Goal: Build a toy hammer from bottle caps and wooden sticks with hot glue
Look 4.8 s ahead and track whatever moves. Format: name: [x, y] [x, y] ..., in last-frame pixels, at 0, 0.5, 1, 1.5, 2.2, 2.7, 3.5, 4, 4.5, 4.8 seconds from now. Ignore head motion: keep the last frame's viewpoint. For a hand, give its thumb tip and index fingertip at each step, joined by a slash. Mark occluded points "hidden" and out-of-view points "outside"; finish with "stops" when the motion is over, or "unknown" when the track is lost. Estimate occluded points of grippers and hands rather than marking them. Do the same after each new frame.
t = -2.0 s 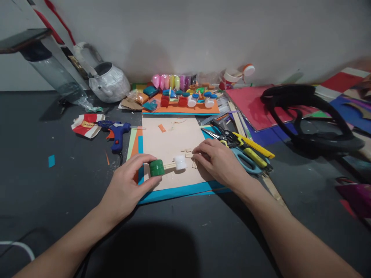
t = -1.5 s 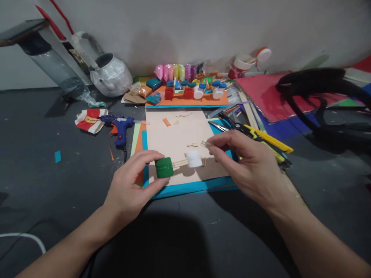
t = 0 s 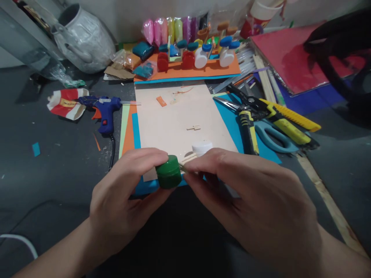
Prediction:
green and white bottle caps joined by wooden sticks: [186, 160] [181, 154] [180, 156] [176, 155] [179, 156] [179, 154] [180, 162] [179, 163] [181, 163] [183, 159]
short wooden stick piece: [183, 166] [175, 154] [174, 155] [171, 155] [171, 156] [171, 154] [172, 161] [172, 160] [174, 161] [175, 161]
left hand: [167, 181]/[171, 161] [164, 165]/[158, 145] [165, 164]/[162, 147] [164, 162]/[163, 150] [164, 164]/[162, 148] [164, 163]/[163, 146] [168, 169]/[167, 154] [167, 169]/[168, 158] [170, 172]/[168, 156] [167, 171]/[167, 155]
right hand: [190, 175]/[187, 176] [201, 164]/[198, 139] [186, 161]/[182, 146] [171, 155]/[169, 157] [187, 160]/[187, 138] [195, 161]/[194, 152] [168, 166]/[181, 161] [170, 157]/[179, 163] [169, 158]/[187, 161] [205, 158]/[206, 134]

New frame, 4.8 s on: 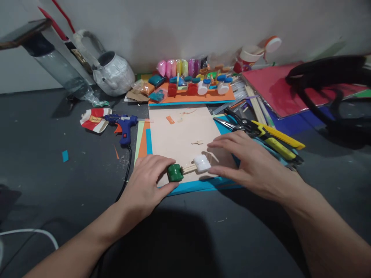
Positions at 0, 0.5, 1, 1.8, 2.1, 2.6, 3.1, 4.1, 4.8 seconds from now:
green and white bottle caps joined by wooden sticks: [189, 168] [181, 160] [179, 159] [170, 157] [170, 155] [170, 154] [177, 158] [176, 162] [175, 165]
short wooden stick piece: [183, 170] [174, 160] [173, 156] [167, 148] [169, 145] [165, 142] [172, 149] [169, 162] [169, 163]
left hand: [175, 178]/[176, 165] [167, 166]/[167, 151] [163, 160]/[165, 146] [183, 172]/[168, 169] [179, 171]/[169, 166] [182, 174]/[169, 170] [179, 172]/[177, 174] [164, 169]/[167, 159] [166, 171]/[166, 162]
right hand: [208, 167]/[208, 149] [203, 165]/[202, 156] [196, 169]/[198, 159] [186, 171]/[183, 174] [187, 171]/[185, 173] [182, 184]/[181, 162] [192, 170]/[191, 164] [192, 164]/[187, 152] [171, 162]/[183, 165]

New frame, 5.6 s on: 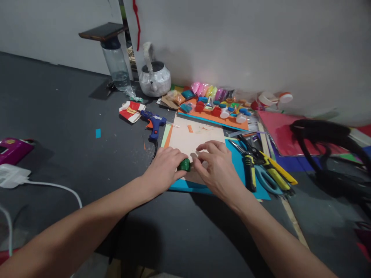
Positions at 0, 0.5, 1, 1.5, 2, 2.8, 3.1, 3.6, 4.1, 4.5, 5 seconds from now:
green and white bottle caps joined by wooden sticks: [193, 166] [194, 166] [197, 166] [198, 166] [197, 165] [197, 165] [199, 166] [197, 163] [201, 168] [201, 169] [205, 172]
short wooden stick piece: [191, 164] [191, 161] [193, 163] [195, 163] [194, 162] [195, 162] [194, 163] [192, 161] [196, 166] [196, 167] [200, 169]
right hand: [195, 156]/[193, 164] [194, 157]/[193, 163] [215, 164]/[216, 162] [197, 166]/[196, 160] [195, 165]/[195, 161] [195, 164]/[194, 161] [210, 168]/[210, 157] [215, 172]/[215, 169] [226, 156]/[223, 158] [214, 175]/[215, 165] [217, 180]/[217, 167]

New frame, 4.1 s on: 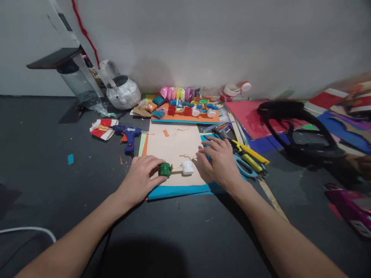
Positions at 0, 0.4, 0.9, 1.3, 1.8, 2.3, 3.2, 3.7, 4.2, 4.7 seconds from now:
green and white bottle caps joined by wooden sticks: [177, 169] [178, 170] [182, 172] stops
short wooden stick piece: [172, 168] [173, 169] [177, 171] [177, 172] [180, 175] [180, 174] stops
left hand: [166, 175]/[166, 167] [166, 176]/[166, 166] [168, 178]/[167, 164] [169, 179]/[169, 168] [176, 186]/[169, 179] [176, 186]/[169, 178] [176, 186]/[167, 181] [172, 181]/[170, 171] stops
right hand: [198, 152]/[198, 155] [191, 174]/[190, 163] [195, 177]/[193, 165] [192, 177]/[191, 164] [178, 175]/[185, 177] [180, 171]/[182, 173] [176, 172]/[181, 173] [195, 178]/[194, 168] [186, 178]/[184, 169] [180, 173]/[180, 173]

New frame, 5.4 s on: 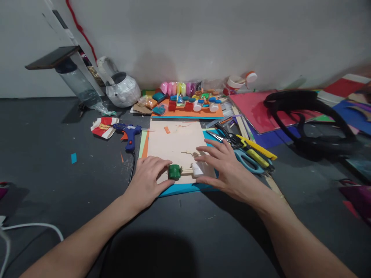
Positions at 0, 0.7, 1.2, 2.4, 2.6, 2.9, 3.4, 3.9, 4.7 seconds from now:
green and white bottle caps joined by wooden sticks: [187, 171] [185, 168] [185, 169] [183, 167] [185, 165] [192, 161] [197, 158] [203, 160] [210, 147]
short wooden stick piece: [181, 171] [179, 168] [180, 169] [178, 166] [180, 164] [187, 160] [192, 158] [196, 160] [208, 142]
left hand: [173, 179]/[172, 165] [170, 175]/[170, 163] [172, 175]/[173, 164] [167, 170]/[169, 160] [163, 168]/[167, 159] [165, 170]/[165, 167] [169, 175]/[171, 176] [164, 166]/[166, 164] [123, 136]/[121, 150]
right hand: [196, 177]/[195, 163] [197, 175]/[195, 159] [192, 173]/[187, 165] [195, 174]/[194, 164] [198, 169]/[196, 161] [206, 164]/[204, 156] [211, 162]/[209, 154] [218, 164]/[213, 153] [225, 152]/[221, 140]

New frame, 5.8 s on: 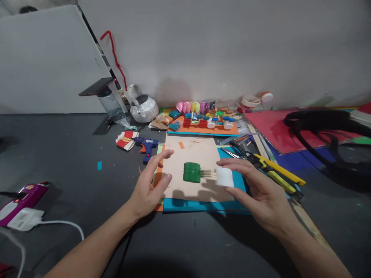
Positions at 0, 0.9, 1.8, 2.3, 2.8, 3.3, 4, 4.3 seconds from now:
green and white bottle caps joined by wooden sticks: [209, 175] [217, 176] [201, 185] [197, 188] [202, 185] [212, 180] [198, 191] [204, 187]
short wooden stick piece: [204, 175] [209, 175] [193, 186] [187, 191] [192, 187] [201, 181] [187, 194] [193, 189]
left hand: [168, 173]/[169, 151] [141, 154]/[143, 163] [174, 180]/[174, 180] [174, 179]/[172, 186] [158, 169]/[158, 175] [147, 156]/[152, 150] [171, 180]/[174, 186] [152, 164]/[155, 167]
right hand: [225, 185]/[223, 171] [237, 188]/[234, 170] [222, 193]/[216, 179] [216, 196]/[209, 184] [221, 194]/[214, 181] [231, 191]/[224, 176] [217, 202]/[209, 187] [225, 198]/[216, 183]

